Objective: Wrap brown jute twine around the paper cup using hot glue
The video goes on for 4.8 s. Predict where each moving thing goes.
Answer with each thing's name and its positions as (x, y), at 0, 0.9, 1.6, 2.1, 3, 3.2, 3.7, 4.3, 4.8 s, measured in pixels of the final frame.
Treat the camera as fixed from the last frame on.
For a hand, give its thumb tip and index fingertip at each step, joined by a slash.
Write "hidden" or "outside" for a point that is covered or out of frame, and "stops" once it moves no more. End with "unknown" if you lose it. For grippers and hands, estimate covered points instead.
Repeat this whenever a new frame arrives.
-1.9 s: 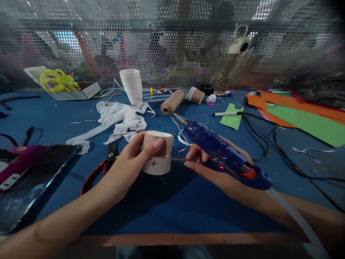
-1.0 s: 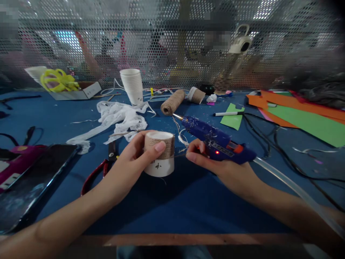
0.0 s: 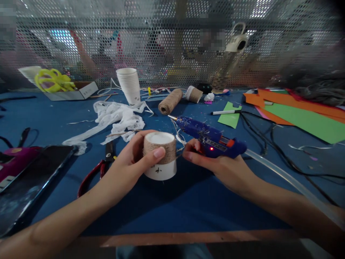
twine-wrapped white paper cup: (160, 156) (166, 157) (167, 157) (166, 158) (166, 157) (166, 157) (166, 165) (163, 161) (164, 169)
blue hot glue gun: (209, 137) (209, 139) (210, 139) (210, 140) (208, 142) (209, 142) (215, 135) (223, 150) (223, 160)
brown jute twine spool: (170, 101) (170, 101) (170, 101) (170, 101) (170, 101) (170, 101) (172, 102) (164, 101) (163, 101)
left hand: (164, 146)/(161, 136) (166, 146)/(171, 136) (168, 146)/(169, 136) (160, 151)/(168, 135) (166, 148)/(168, 133) (166, 149)/(168, 133) (162, 148)/(173, 139) (161, 141)/(173, 140) (164, 152)/(178, 148)
right hand: (183, 152)/(188, 156) (185, 155)/(194, 155) (186, 156)/(198, 156) (183, 157)/(194, 155) (184, 155)/(191, 152) (184, 156)/(194, 151) (184, 150)/(200, 146) (184, 174)/(200, 169) (187, 200)/(205, 183)

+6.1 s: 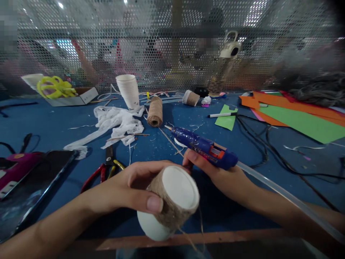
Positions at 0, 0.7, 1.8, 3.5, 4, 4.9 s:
twine-wrapped white paper cup: (168, 202) (164, 176) (168, 196) (160, 165) (142, 149) (143, 149)
blue hot glue gun: (204, 147) (220, 156) (208, 143) hidden (209, 139) (216, 167)
brown jute twine spool: (155, 112) (158, 112) (164, 113) (155, 112) stops
left hand: (161, 216)/(190, 177) (167, 163)/(179, 157) (168, 197)/(190, 167) (161, 153)/(171, 144) (127, 128)/(145, 123) (134, 131)/(148, 129)
right hand: (183, 152)/(186, 159) (196, 166)/(200, 182) (192, 147)/(177, 148) unknown

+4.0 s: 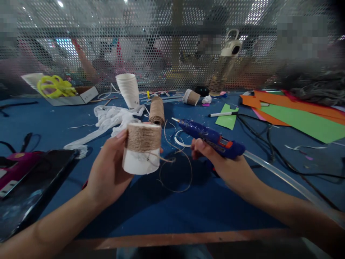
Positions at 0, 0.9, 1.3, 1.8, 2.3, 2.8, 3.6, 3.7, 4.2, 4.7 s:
blue hot glue gun: (210, 138) (217, 166) (219, 173) stops
left hand: (127, 127)/(145, 122) (134, 130)/(149, 128) (138, 134)/(149, 125) (137, 140)/(145, 124) (137, 140)/(145, 124) (141, 139)/(146, 125) (136, 136)/(147, 124) (135, 136)/(147, 123) (136, 133)/(149, 125) (135, 133)/(148, 126)
right hand: (196, 141)/(196, 149) (191, 170)/(204, 179) (195, 175)/(204, 182) (197, 178)/(210, 184) (196, 177)/(213, 183) (197, 177)/(212, 183) (198, 178)/(213, 183) (198, 178)/(214, 183) (198, 176)/(211, 183) (197, 177)/(210, 184)

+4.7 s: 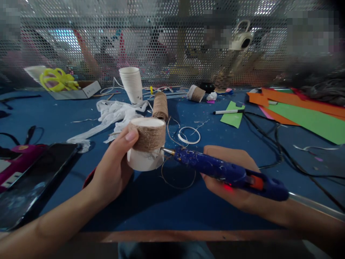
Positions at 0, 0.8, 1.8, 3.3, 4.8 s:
twine-wrapped white paper cup: (147, 144) (147, 144) (146, 146) (147, 146) (161, 153)
blue hot glue gun: (227, 172) (227, 172) (228, 172) (227, 173) (225, 156)
left hand: (140, 127)/(153, 120) (139, 124)/(151, 113) (135, 124)/(151, 122) (143, 124)/(154, 124) (162, 141)/(163, 131)
right hand: (202, 174)/(217, 182) (202, 174)/(215, 181) (203, 174)/(219, 182) (203, 178)/(217, 184) (188, 165)/(198, 161)

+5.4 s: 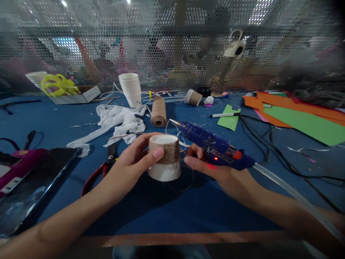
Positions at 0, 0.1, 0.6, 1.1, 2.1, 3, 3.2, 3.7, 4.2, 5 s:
twine-wrapped white paper cup: (164, 158) (164, 158) (167, 158) (168, 158) (168, 159) (167, 161) (165, 161) (157, 152) (148, 147) (148, 148)
blue hot glue gun: (215, 145) (214, 145) (214, 144) (215, 144) (215, 145) (212, 153) (213, 154) (219, 161) (221, 164) (225, 168)
left hand: (162, 148)/(164, 137) (162, 148)/(164, 136) (163, 150)/(165, 136) (163, 150)/(166, 135) (163, 149)/(169, 134) (164, 153)/(173, 144) (165, 151)/(171, 142) (151, 140)/(162, 132) (141, 135)/(152, 124) (143, 135)/(155, 122)
right hand: (184, 157)/(198, 163) (185, 157)/(199, 163) (185, 157)/(199, 163) (187, 157)/(198, 161) (186, 157)/(200, 161) (184, 164)/(196, 161) (184, 166)/(193, 162) (187, 177)/(194, 172) unknown

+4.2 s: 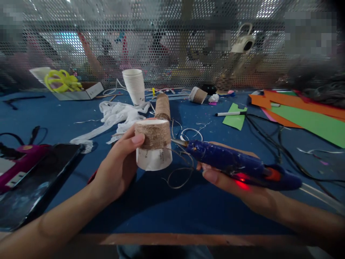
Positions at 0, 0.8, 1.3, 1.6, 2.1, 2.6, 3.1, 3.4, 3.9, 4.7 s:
blue hot glue gun: (231, 164) (236, 169) (236, 171) (236, 169) (237, 173) (235, 176) (234, 171) (235, 174) (233, 171) (234, 175)
left hand: (147, 132)/(157, 121) (149, 131)/(161, 119) (149, 134)/(159, 120) (148, 134)/(159, 119) (148, 135)/(157, 118) (152, 138)/(158, 118) (148, 133)/(157, 120) (150, 135)/(161, 122) (143, 133)/(154, 115) (139, 128)/(154, 116)

